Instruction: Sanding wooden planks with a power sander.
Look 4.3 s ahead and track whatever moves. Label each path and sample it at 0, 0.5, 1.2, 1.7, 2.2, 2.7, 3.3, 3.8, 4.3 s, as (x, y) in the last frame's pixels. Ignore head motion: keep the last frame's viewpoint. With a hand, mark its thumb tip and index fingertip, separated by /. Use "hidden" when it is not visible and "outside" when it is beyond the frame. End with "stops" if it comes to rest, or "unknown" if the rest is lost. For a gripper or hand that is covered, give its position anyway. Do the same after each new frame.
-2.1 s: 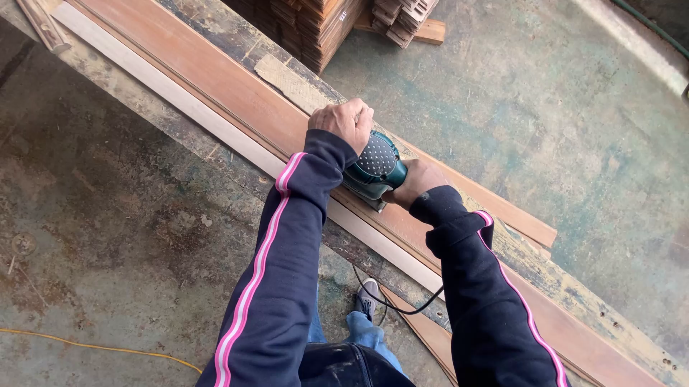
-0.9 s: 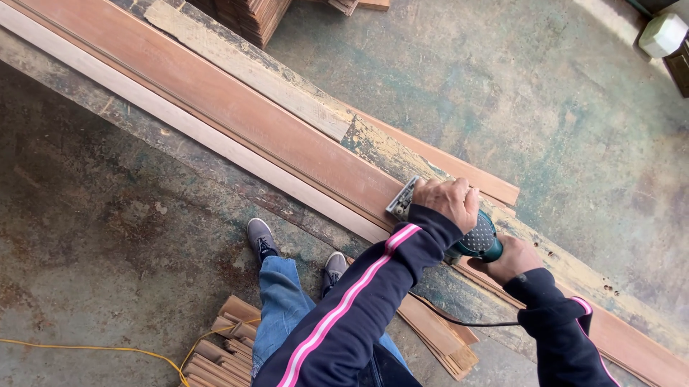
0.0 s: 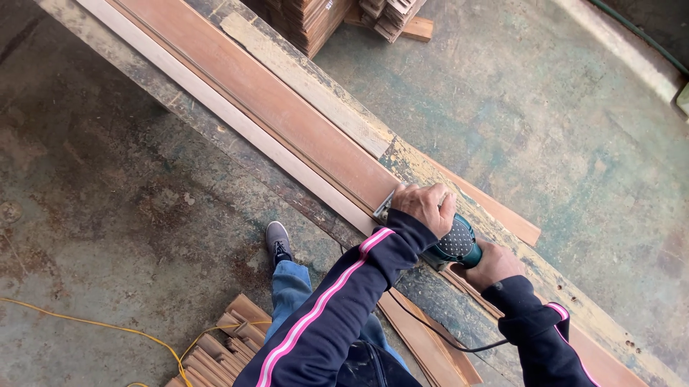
teal power sander: (448, 240) (386, 195) (302, 127) (233, 76) (260, 97) (370, 180) (500, 269) (507, 256) (418, 170)
left hand: (451, 196)/(444, 198) (387, 147)/(381, 149) (291, 72)/(291, 78) (217, 13)/(220, 25) (247, 37)/(248, 46) (367, 128)/(361, 131) (510, 229)/(492, 230) (517, 213)/(499, 213) (413, 119)/(399, 128)
right hand: (453, 268)/(467, 256) (395, 223)/(409, 208) (311, 155)/(329, 142) (246, 107)/(261, 91) (272, 128)/(289, 116) (380, 207)/(396, 197) (500, 297)/(517, 289) (506, 283)/(523, 276) (427, 198)/(442, 186)

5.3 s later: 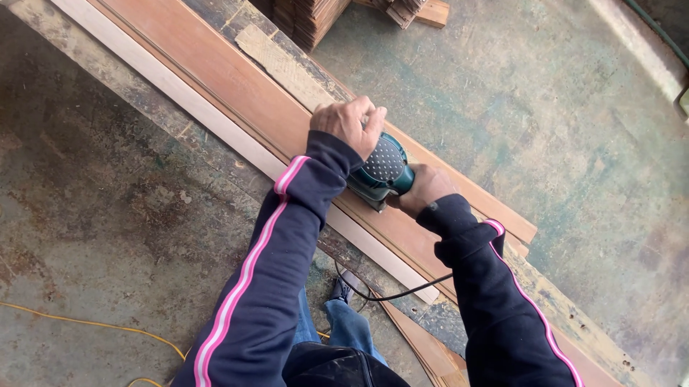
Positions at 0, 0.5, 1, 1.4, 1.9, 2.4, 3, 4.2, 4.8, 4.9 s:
teal power sander: (378, 169) (499, 274) (494, 290) (420, 213) (431, 244) (347, 174) (368, 194) (424, 249) (267, 128) (243, 107)
left hand: (383, 110)/(370, 117) (525, 231)/(505, 227) (516, 257)/(499, 248) (428, 169)/(412, 171) (441, 202)/(421, 196) (348, 119)/(333, 126) (371, 140)/(355, 146) (429, 211)/(415, 214) (255, 63)/(251, 74) (229, 37)/(226, 53)
right hand: (389, 201)/(403, 186) (491, 299)/(508, 290) (485, 314)/(506, 304) (422, 239)/(440, 225) (425, 270)/(444, 260) (349, 202)/(370, 189) (373, 224)/(390, 208) (430, 272)/(445, 258) (279, 162)/(297, 144) (257, 141)/(276, 123)

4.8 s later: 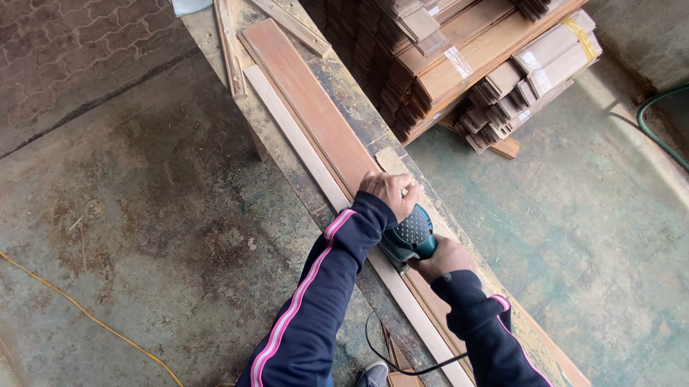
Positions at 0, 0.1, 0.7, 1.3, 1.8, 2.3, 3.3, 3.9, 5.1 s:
teal power sander: (408, 232) (392, 211) (378, 173) (397, 195) (417, 227) (376, 161) (381, 171) (496, 317) (478, 323)
left hand: (420, 186)/(409, 190) (404, 163)/(392, 170) (391, 118)/(378, 129) (410, 144)/(395, 154) (431, 176)/(414, 185) (392, 109)/(379, 119) (396, 118)/(379, 130) (517, 276)/(496, 272) (496, 284)/(478, 278)
right hand: (409, 262)/(424, 249) (395, 240)/(410, 228) (381, 203)/(396, 192) (392, 222)/(415, 217) (415, 259)/(433, 253) (377, 192)/(393, 184) (381, 203)/(397, 192) (490, 346)/(504, 335) (472, 351)/(489, 343)

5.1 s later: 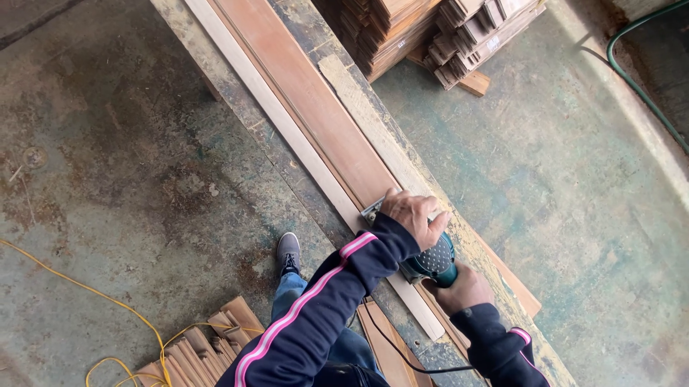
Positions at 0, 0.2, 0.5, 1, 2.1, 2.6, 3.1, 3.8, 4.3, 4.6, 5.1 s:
teal power sander: (430, 257) (400, 218) (357, 163) (305, 89) (330, 109) (301, 91) (411, 230) (335, 136) outside outside (270, 69)
left hand: (447, 215)/(432, 211) (415, 173)/(402, 170) (372, 111)/(357, 119) (315, 26)/(304, 44) (340, 52)/(327, 64) (319, 45)/(324, 42) (430, 181)/(421, 184) (345, 81)/(352, 74) outside outside (279, 8)/(287, 17)
right hand: (424, 285)/(442, 277) (398, 246)/(414, 235) (359, 194)/(377, 183) (312, 126)/(329, 117) (330, 141)/(351, 135) (304, 122)/(319, 114) (401, 261)/(421, 262) (332, 169)/(354, 168) (218, 8)/(240, 9) (223, 18)/(246, 21) (265, 100)/(292, 101)

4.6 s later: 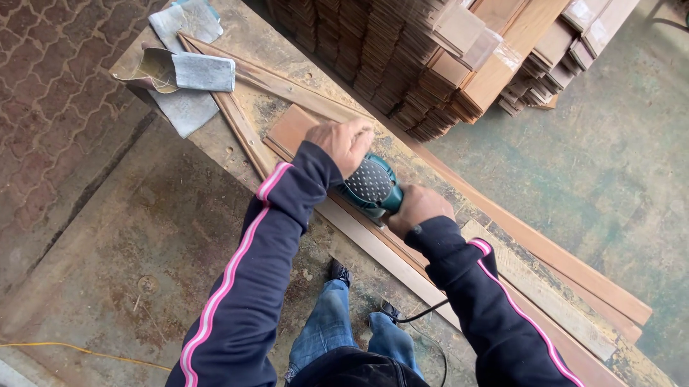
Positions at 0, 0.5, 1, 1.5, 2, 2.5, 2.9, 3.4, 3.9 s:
teal power sander: (368, 184) (433, 243) (381, 202) (536, 314) (614, 370) (548, 287) (539, 276) (640, 361) (659, 380)
left hand: (367, 132)/(367, 131) (438, 194)/(432, 183) (384, 152)/(380, 150) (555, 275)/(534, 273) (641, 341)/(619, 329) (564, 250)/(543, 241) (555, 237)/(539, 230) (674, 331)/(646, 318) (688, 354)/(659, 339)
right hand: (382, 215)/(396, 202) (436, 272)/(452, 256) (396, 232)/(406, 216) (534, 338)/(548, 327) outside/(616, 372) (552, 313)/(562, 295) (545, 302)/(554, 288) (628, 385)/(643, 377) outside

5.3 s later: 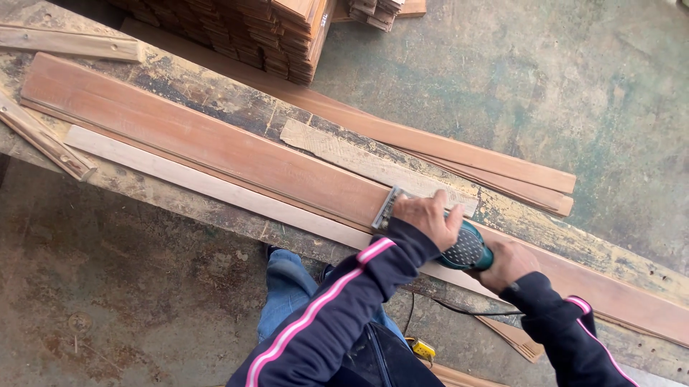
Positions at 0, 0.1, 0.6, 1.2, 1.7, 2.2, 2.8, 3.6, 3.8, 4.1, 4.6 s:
teal power sander: (459, 246) (480, 258) (432, 240) (221, 143) (40, 82) (133, 128) (118, 126) (49, 91) (68, 100) (70, 100) (118, 112)
left hand: (460, 205)/(442, 205) (484, 221)/(465, 218) (426, 201)/(410, 197) (187, 85)/(193, 92) (5, 26)/(30, 37) (99, 65)/(118, 77) (80, 63)/(102, 76) (16, 29)/(42, 40) (37, 37)/(61, 50) (43, 41)/(67, 54) (82, 47)/(106, 65)
right hand: (464, 269)/(480, 259) (485, 279)/(502, 272) (440, 261)/(451, 241) (245, 171)/(263, 153) (60, 106)/(81, 89) (149, 157)/(174, 137) (137, 155)/(162, 138) (68, 118)/(91, 106) (90, 130)/(111, 117) (86, 127)/(109, 113) (136, 143)/(162, 128)

